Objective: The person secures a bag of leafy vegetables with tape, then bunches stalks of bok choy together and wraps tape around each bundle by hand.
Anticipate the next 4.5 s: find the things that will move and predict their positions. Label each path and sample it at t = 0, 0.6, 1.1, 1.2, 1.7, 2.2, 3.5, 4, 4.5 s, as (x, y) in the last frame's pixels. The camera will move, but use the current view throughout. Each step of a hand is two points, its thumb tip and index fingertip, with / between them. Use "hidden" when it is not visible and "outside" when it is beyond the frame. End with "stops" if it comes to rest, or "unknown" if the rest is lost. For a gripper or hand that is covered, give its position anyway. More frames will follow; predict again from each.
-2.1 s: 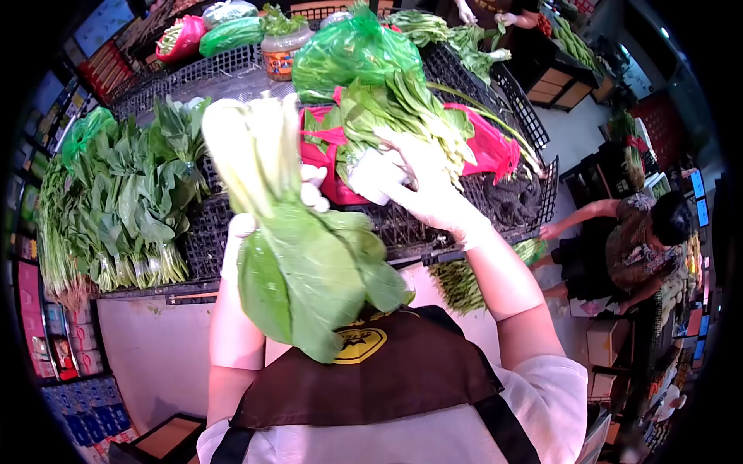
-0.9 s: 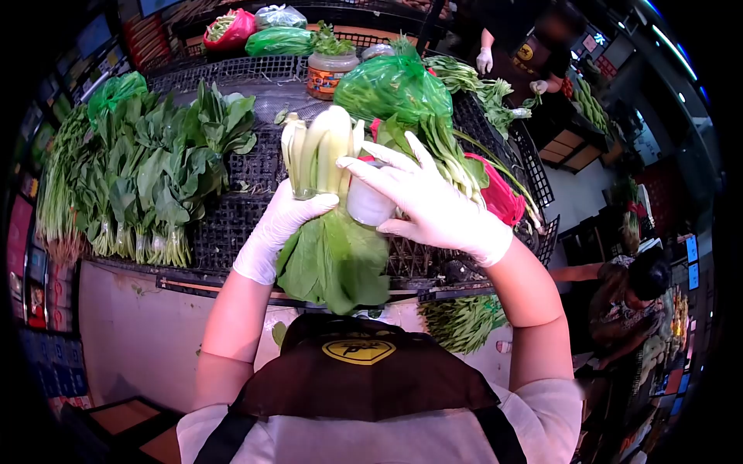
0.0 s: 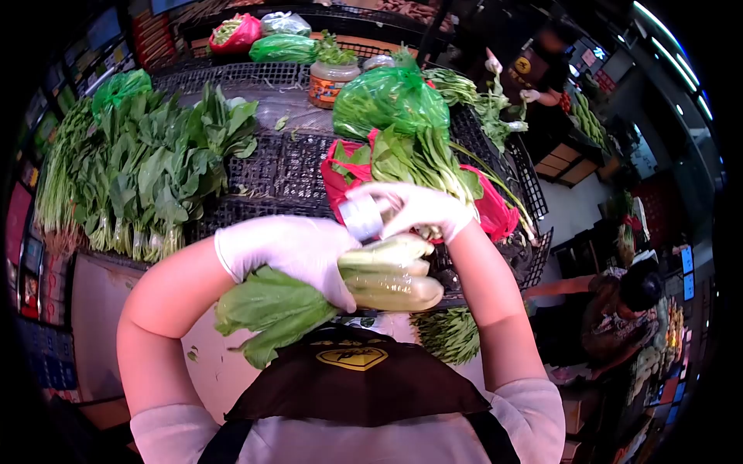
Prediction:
roll of clear tape: (363, 216) (381, 224) (395, 231) (395, 228) hidden hidden (380, 273) (387, 272) (390, 273)
bunch of bok choy: (325, 290) (367, 254) (367, 219) (365, 216) (352, 255) (353, 252) (240, 133) (243, 142) (250, 146)
left hand: (345, 304)/(348, 275) (382, 278)/(381, 231) (366, 213)/(370, 179) (376, 235)/(371, 189) (346, 283)/(369, 245) (365, 277)/(376, 233) (249, 156)/(256, 151) (241, 183)/(249, 173) (428, 177)/(453, 167)
right hand: (377, 228)/(350, 198) (369, 223)/(362, 184) (387, 217)/(392, 190) (383, 215)/(391, 190) (384, 245)/(366, 217) (359, 239)/(359, 207) (369, 266)/(373, 255) (378, 275)/(381, 269) (459, 213)/(479, 187)

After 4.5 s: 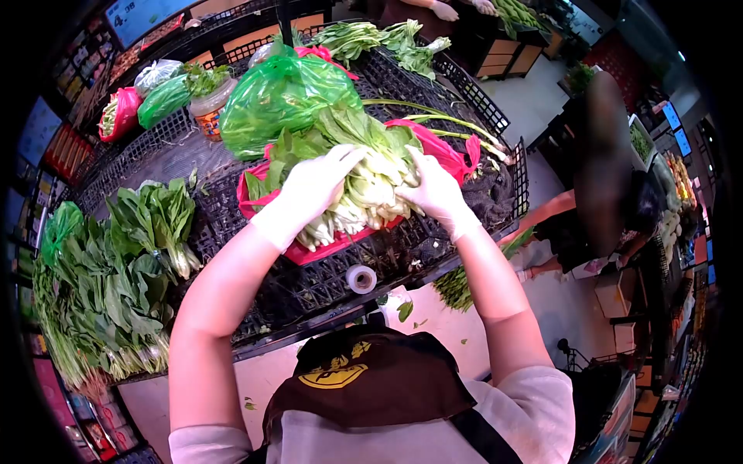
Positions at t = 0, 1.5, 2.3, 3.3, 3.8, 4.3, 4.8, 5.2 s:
bunch of bok choy: (374, 180) (281, 269) (255, 285) (272, 291) (274, 289) (258, 295) stops
left hand: (340, 177)/(362, 151) (246, 268)/(254, 251) (235, 256)/(245, 239) (224, 259)/(246, 234) (237, 280)/(261, 251) (228, 295)/(251, 264) (224, 297)/(244, 260) (227, 298)/(251, 258)
right hand: (398, 192)/(410, 149) (228, 207)/(239, 182) (212, 290)/(215, 250) (239, 302)/(241, 220) (234, 270)/(228, 219) (351, 179)/(370, 161) (355, 180)/(375, 161) (331, 146)/(343, 141)

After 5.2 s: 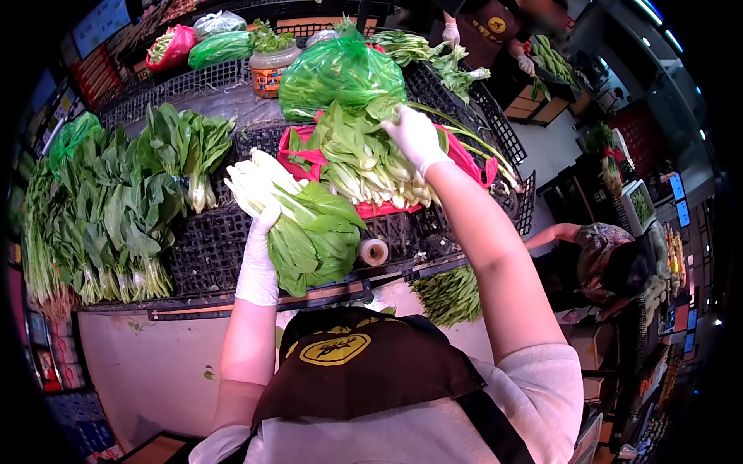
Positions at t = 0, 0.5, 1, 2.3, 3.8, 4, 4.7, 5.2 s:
bunch of bok choy: (296, 218) (290, 217) (310, 232) (299, 236) (285, 222) (297, 222) (360, 198) (399, 169)
left hand: (273, 206)/(296, 187) (271, 206)/(297, 184) (270, 211)/(304, 201) (264, 213)/(294, 194) (275, 190)/(298, 174) (278, 190)/(309, 166) (335, 132)/(340, 141) (383, 249)/(367, 158)
right hand: (386, 121)/(395, 121) (463, 24)/(446, 27) (279, 165)/(293, 145) (257, 243)/(276, 176) (266, 155)/(286, 120) (288, 147)/(283, 140) (419, 145)/(376, 135) (394, 173)/(434, 111)

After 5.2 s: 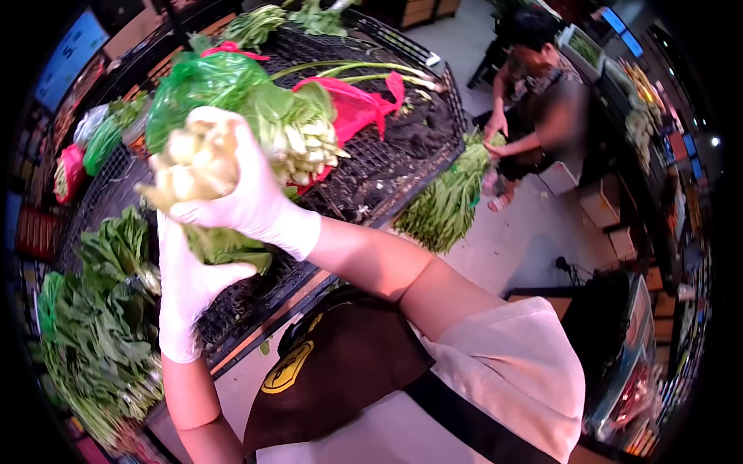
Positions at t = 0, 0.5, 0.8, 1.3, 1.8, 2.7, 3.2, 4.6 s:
roll of clear tape: (299, 245) (299, 245) (299, 245) (302, 245) (219, 231) (162, 246) (197, 213) hidden
bunch of bok choy: (209, 191) (196, 238) (196, 286) (165, 315) (148, 307) (133, 296) (133, 296) (231, 284)
left hand: (256, 267)/(195, 193) (212, 242)/(189, 220) (179, 283)/(203, 251) (148, 322)/(157, 286) (173, 289)/(201, 236) (190, 267)/(171, 231) (162, 269)/(152, 241) (248, 288)/(223, 223)
right hand: (177, 221)/(202, 111) (134, 264)/(149, 181) (133, 248)/(158, 223) (294, 258)/(293, 243) (251, 229)/(209, 185) (172, 266)/(171, 250) (220, 229)/(188, 210) (218, 195)/(210, 175)

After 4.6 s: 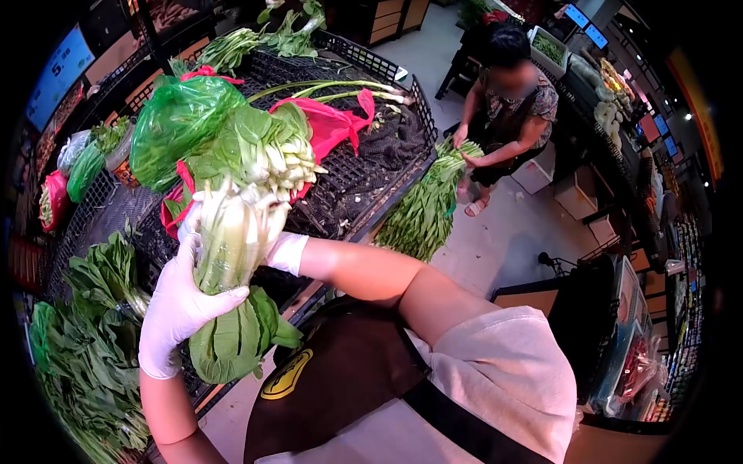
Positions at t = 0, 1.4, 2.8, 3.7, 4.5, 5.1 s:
roll of clear tape: hidden (197, 214) (300, 232) (307, 241) stops
bunch of bok choy: (232, 278) (199, 265) (135, 350) (153, 351) stops
bunch of bok choy: hidden hidden hidden (265, 164) (197, 278) (176, 282)
left hand: (243, 294)/(215, 235) (189, 275)/(161, 236) (171, 371)/(168, 366) (263, 172)/(259, 144) (191, 272)/(183, 247) (151, 278)/(159, 258)
right hand: (206, 212)/(199, 192) (194, 235)/(177, 200) (288, 243)/(283, 234) (274, 181)/(273, 137) (193, 284)/(168, 251) (246, 93)/(249, 78)

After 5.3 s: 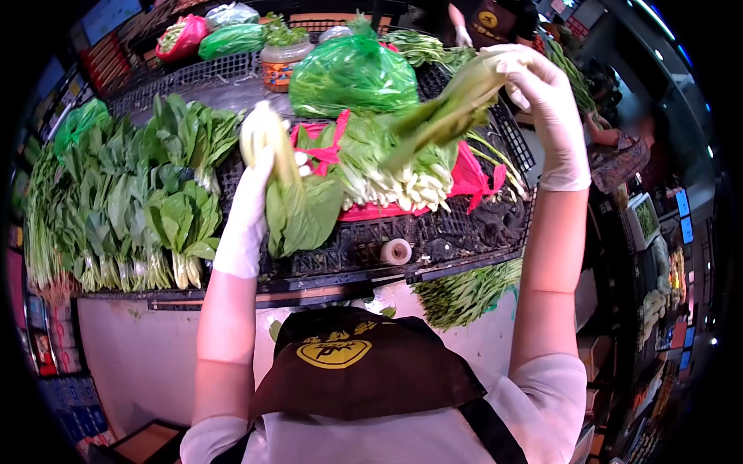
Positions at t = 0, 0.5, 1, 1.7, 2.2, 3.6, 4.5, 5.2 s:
bunch of bok choy: (288, 183) (298, 216) (296, 205) (307, 221) (278, 215) (301, 214) (282, 207) (267, 202)
left hand: (265, 146)/(286, 137) (300, 189)/(298, 165) (308, 186)/(281, 155) (295, 191)/(303, 171) (275, 179)/(272, 159) (298, 196)/(288, 169) (275, 191)/(274, 165) (264, 185)/(266, 164)
right hand: (501, 66)/(491, 61) (265, 153)/(281, 154) (285, 151)/(286, 140) (286, 159)/(284, 140) (404, 164)/(403, 153) (258, 179)/(258, 133) (386, 150)/(387, 155) (428, 113)/(423, 109)

